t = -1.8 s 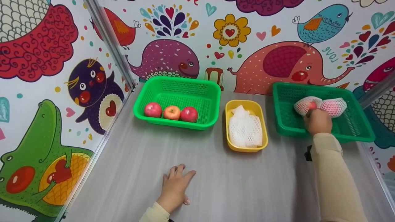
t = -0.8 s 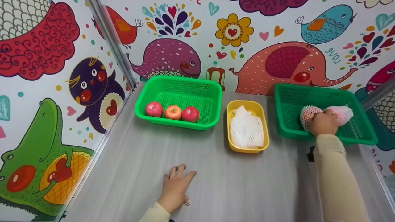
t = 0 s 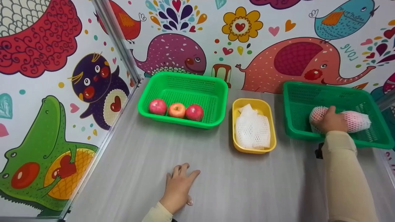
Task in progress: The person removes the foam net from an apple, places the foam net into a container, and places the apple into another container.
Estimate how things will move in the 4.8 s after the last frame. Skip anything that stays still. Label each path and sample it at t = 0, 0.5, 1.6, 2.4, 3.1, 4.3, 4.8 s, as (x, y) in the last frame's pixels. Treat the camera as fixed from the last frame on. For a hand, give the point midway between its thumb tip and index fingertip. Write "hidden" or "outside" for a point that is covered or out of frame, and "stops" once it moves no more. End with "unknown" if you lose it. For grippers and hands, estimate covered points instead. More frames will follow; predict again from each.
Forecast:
red-yellow apple: (320, 117) (320, 115) (324, 135) (317, 165) (253, 192) (238, 197) (234, 196)
white foam net: (318, 117) (319, 115) (321, 136) (315, 166) (252, 192) (238, 196) (237, 197)
left hand: (196, 190) (196, 190) (195, 190) (194, 191) (199, 189) (224, 202) (227, 199)
right hand: (321, 118) (323, 116) (324, 135) (317, 164) (251, 191) (238, 197) (238, 197)

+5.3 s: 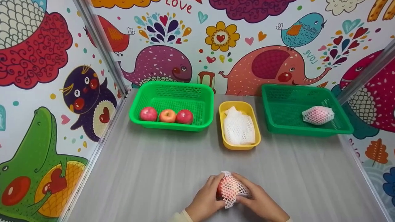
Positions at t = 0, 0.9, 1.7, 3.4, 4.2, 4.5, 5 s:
red-yellow apple: (228, 188) (225, 184) (221, 188) (222, 192) (213, 175) (196, 144) (171, 98)
white foam net: (232, 188) (235, 186) (258, 171) (231, 119) (230, 117) stops
left hand: (225, 191) (223, 186) (224, 191) (225, 195) (216, 180) (197, 149) (173, 101)
right hand: (232, 188) (241, 183) (268, 169) (231, 117) (227, 123) stops

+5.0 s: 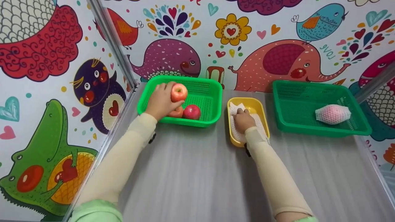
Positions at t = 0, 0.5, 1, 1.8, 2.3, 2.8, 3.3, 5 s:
red-yellow apple: (178, 93) (168, 93) (168, 98) (168, 100) stops
left hand: (180, 96) (167, 95) (167, 98) (167, 103) (172, 113) (186, 177) (192, 186) (192, 185)
right hand: (234, 120) (234, 120) (233, 120) (232, 119) (234, 119) (240, 115) (273, 99) (334, 109)

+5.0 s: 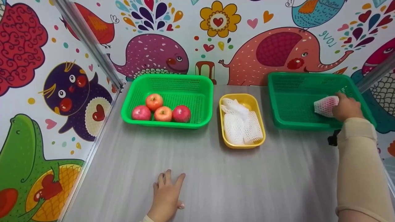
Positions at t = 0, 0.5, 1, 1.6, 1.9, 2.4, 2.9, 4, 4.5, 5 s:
pinkish-red apple: (329, 106) (320, 106) (317, 108) (318, 112) (317, 113) (321, 108) (321, 106) (278, 131) (241, 161) (226, 176)
white foam net: (327, 106) (319, 106) (316, 108) (317, 112) (316, 113) (319, 108) (320, 106) (276, 130) (239, 161) (225, 175)
left hand: (184, 193) (185, 193) (185, 193) (184, 193) (184, 193) (185, 193) (185, 193) (186, 191) (203, 171) (220, 176)
right hand: (335, 102) (329, 103) (318, 108) (317, 111) (317, 110) (319, 106) (317, 106) (276, 136) (240, 164) (226, 180)

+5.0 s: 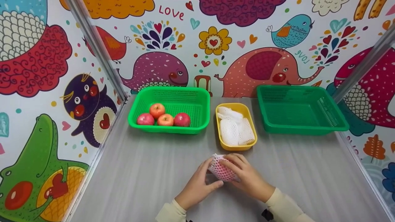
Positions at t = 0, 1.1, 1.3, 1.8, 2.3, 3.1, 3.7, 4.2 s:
pinkish-red apple: (224, 169) (227, 184) (231, 185) (233, 190) (235, 187) (225, 190) (223, 195) (225, 198)
white foam net: (223, 168) (226, 184) (229, 186) (232, 190) (232, 188) (233, 189) (253, 144) (245, 106)
left hand: (218, 170) (221, 190) (226, 197) (225, 193) (221, 186) (226, 191) (227, 197) (228, 201)
right hand: (224, 175) (235, 193) (237, 189) (230, 189) (232, 189) (238, 188) (261, 145) (249, 109)

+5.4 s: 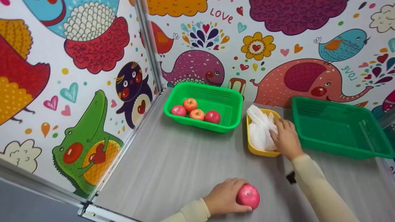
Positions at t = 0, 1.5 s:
pinkish-red apple: (248, 197) (202, 102)
left hand: (248, 198) (203, 105)

